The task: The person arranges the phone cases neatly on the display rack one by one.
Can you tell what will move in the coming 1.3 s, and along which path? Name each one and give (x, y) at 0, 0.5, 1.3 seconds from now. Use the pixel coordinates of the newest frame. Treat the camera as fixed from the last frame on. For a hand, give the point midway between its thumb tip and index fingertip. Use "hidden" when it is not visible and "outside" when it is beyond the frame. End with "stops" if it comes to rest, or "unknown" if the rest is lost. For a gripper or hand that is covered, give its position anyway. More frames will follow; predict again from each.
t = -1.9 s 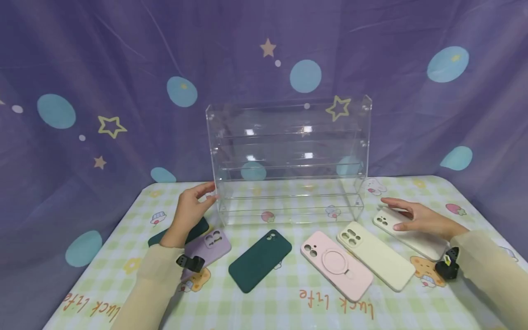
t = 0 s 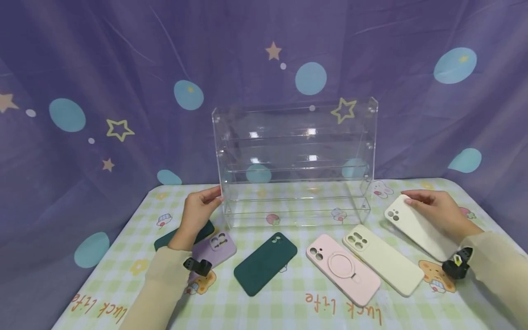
white phone case with two lens holes: (419, 226) (421, 211) (406, 143)
right hand: (398, 196) (400, 178) (402, 104)

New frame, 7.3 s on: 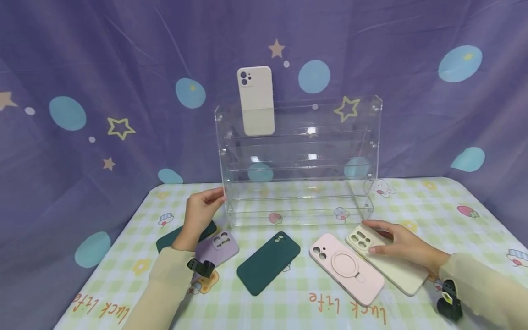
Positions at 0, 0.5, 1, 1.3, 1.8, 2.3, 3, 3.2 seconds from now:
cream phone case with large camera cutout: (387, 259) (385, 260) (388, 260) (388, 260) (389, 258) (403, 250) (386, 154) hidden
right hand: (359, 234) (355, 238) (359, 240) (360, 242) (361, 234) (374, 217) (377, 123) unknown

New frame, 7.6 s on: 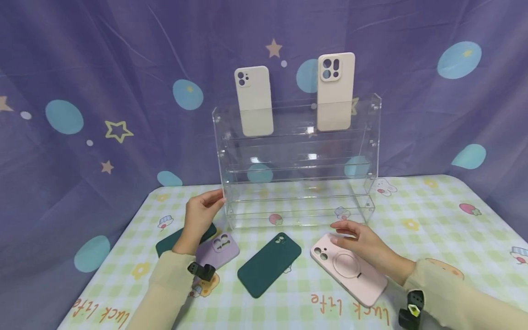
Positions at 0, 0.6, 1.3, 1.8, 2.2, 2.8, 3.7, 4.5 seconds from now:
pink phone case with ring stand: (349, 270) (349, 270) (348, 270) (349, 269) (351, 268) (355, 268) (347, 179) (346, 106)
right hand: (325, 231) (320, 237) (317, 246) (319, 242) (322, 232) (329, 225) (344, 137) (357, 65)

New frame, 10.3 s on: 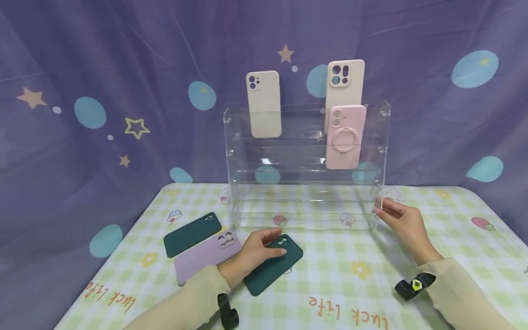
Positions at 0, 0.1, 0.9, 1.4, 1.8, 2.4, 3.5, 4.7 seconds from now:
dark green phone case: (271, 265) (272, 265) (274, 266) (276, 266) (270, 276) (265, 264) (256, 128) (262, 126)
left hand: (278, 240) (279, 242) (286, 255) (288, 250) (283, 247) (276, 235) (236, 98) (240, 102)

